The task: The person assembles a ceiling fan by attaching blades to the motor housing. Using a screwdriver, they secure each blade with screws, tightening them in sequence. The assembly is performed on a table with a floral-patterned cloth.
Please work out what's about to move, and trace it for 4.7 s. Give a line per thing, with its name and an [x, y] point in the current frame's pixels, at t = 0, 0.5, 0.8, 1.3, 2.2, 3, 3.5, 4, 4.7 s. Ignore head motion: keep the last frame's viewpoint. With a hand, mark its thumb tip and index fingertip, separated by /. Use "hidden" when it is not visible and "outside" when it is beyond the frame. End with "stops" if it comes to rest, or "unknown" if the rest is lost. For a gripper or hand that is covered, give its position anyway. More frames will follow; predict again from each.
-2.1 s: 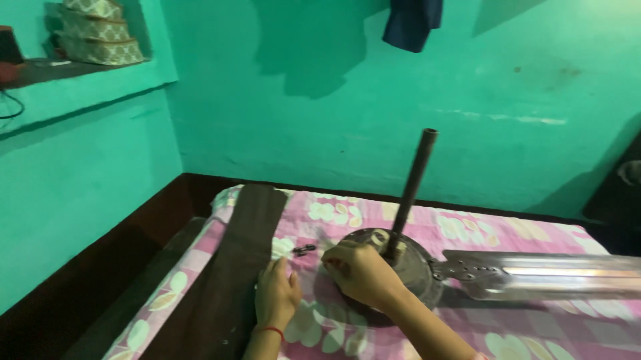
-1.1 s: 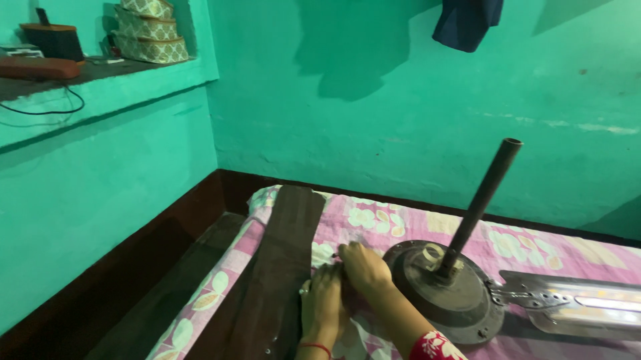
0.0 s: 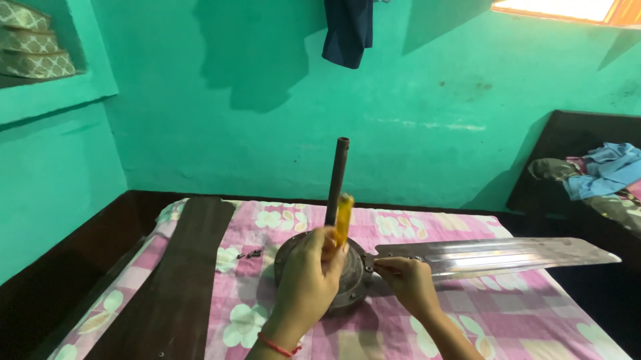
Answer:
yellow-handled screwdriver: [343, 222] [345, 203] [364, 192] [376, 200] [385, 197] [395, 191] [396, 192] [400, 192] hidden
left hand: [346, 248]/[338, 241] [352, 222]/[344, 209] [371, 206]/[360, 188] [376, 218]/[365, 175] [392, 206]/[391, 163] [399, 200]/[400, 162] [402, 205]/[399, 169] [402, 203]/[403, 170] [399, 200]/[403, 166]

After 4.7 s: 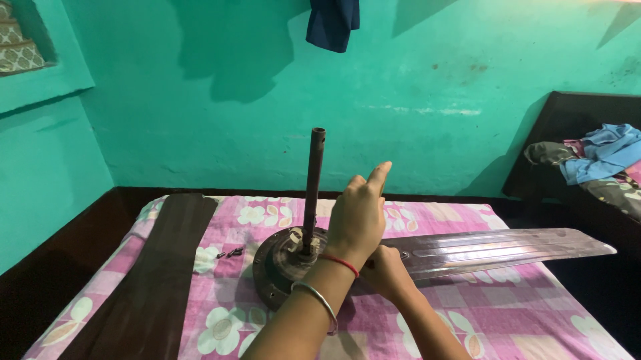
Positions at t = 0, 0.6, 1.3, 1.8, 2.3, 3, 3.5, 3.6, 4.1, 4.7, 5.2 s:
yellow-handled screwdriver: hidden hidden hidden [386, 186] hidden hidden hidden hidden hidden hidden [374, 185]
left hand: [380, 196]/[383, 159] [394, 195]/[393, 166] [383, 190]/[386, 158] [387, 196]/[388, 163] [383, 191]/[386, 159] [383, 187]/[388, 159] [390, 188]/[381, 160] [388, 187]/[382, 162] [381, 184]/[381, 157] [388, 198]/[392, 160] [374, 191]/[369, 164]

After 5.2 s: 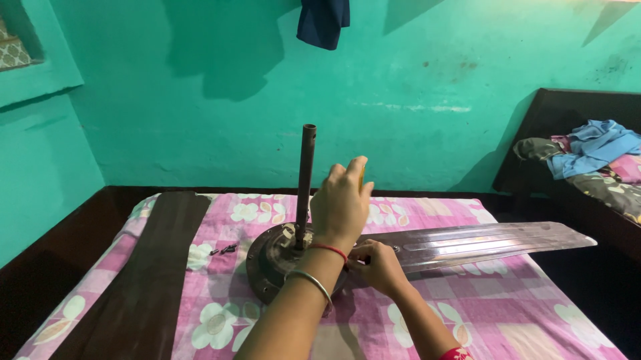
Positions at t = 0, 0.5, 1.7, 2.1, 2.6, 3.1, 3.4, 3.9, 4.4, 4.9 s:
left hand: [362, 187]/[356, 161] [364, 190]/[367, 154] [368, 183]/[367, 163] [368, 186]/[368, 162] [365, 184]/[367, 156] [373, 189]/[371, 161] [366, 189]/[370, 161] [369, 192]/[367, 163] [362, 192]/[363, 160] [375, 198]/[389, 169]
right hand: [346, 264]/[347, 255] [348, 265]/[348, 257] [347, 265]/[343, 253] [347, 266]/[344, 255] [353, 268]/[345, 259] [356, 269]/[348, 257] [357, 269]/[348, 258] [366, 268]/[353, 255] [376, 267]/[363, 251] [383, 272]/[369, 265]

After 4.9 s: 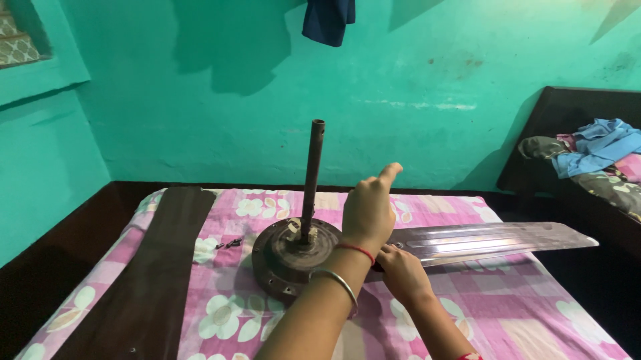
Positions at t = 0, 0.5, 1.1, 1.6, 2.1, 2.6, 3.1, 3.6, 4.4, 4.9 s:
ceiling fan motor housing with downrod: [298, 257] [298, 257] [285, 262] [295, 257] [297, 257] [298, 259] [294, 260] [304, 259] stops
brown metal fan blade: [481, 242] [481, 242] [481, 242] [448, 226] [365, 183] [333, 173] [284, 171] [264, 173] stops
brown metal fan blade: [156, 276] [156, 276] [156, 276] [156, 276] [156, 276] [156, 276] [156, 276] [156, 276] [143, 294] [130, 289]
yellow-handled screwdriver: hidden [313, 262] [282, 353] stops
left hand: [380, 192]/[394, 163] [309, 246]/[293, 233] [269, 306]/[266, 295] [253, 283]/[265, 268] [289, 299]/[293, 286] [278, 300]/[283, 283] [295, 304]/[296, 298] [322, 313]/[312, 298] [175, 309]/[120, 287] [181, 301]/[108, 286]
right hand: [387, 265]/[373, 259] [386, 277]/[375, 237] [327, 301]/[323, 271] [327, 303]/[317, 279] [347, 277]/[344, 260] [343, 295]/[338, 276] [347, 285]/[349, 275] [366, 271]/[354, 259] [194, 332]/[175, 304] [217, 325]/[191, 289]

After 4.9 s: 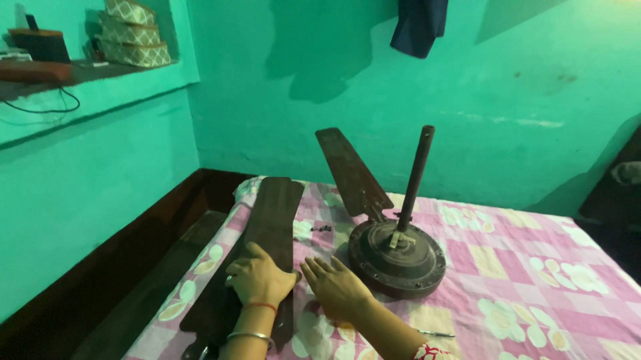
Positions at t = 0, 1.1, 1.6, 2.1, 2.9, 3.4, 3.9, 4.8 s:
brown metal fan blade: [258, 254] [598, 234] [622, 316] [605, 305] stops
yellow-handled screwdriver: [426, 333] [426, 333] [426, 333] [426, 333] [426, 333] [426, 333] [426, 333] [419, 239]
left hand: [297, 271]/[246, 248] [540, 284]/[565, 208] [495, 301]/[499, 281] [492, 307]/[494, 288] [301, 240]/[300, 238] [304, 249]/[304, 243] [351, 308]/[344, 300] [402, 238]/[400, 233]
right hand: [324, 298]/[305, 263] [545, 265]/[541, 239] [580, 330]/[563, 295] [583, 331]/[551, 293] [342, 235]/[332, 233] [323, 233]/[321, 235] [369, 258]/[361, 246] [455, 257]/[450, 249]

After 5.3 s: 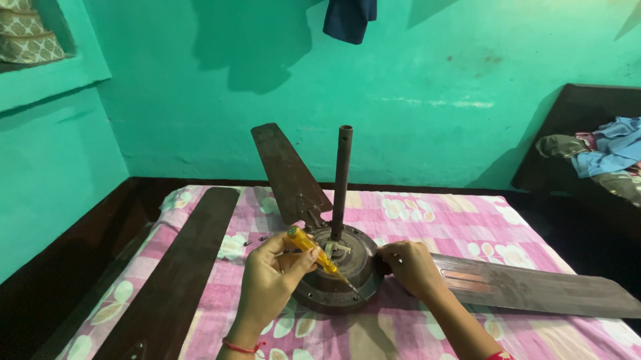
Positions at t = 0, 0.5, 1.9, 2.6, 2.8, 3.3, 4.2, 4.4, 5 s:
yellow-handled screwdriver: [320, 259] [358, 199] [399, 184] hidden hidden hidden hidden hidden hidden
left hand: [312, 251]/[312, 243] [366, 198]/[356, 179] [408, 189]/[412, 155] [407, 187]/[416, 146] [419, 181]/[419, 153] [413, 176]/[411, 144] [415, 183]/[413, 152] [407, 185]/[411, 154] [410, 184]/[415, 149]

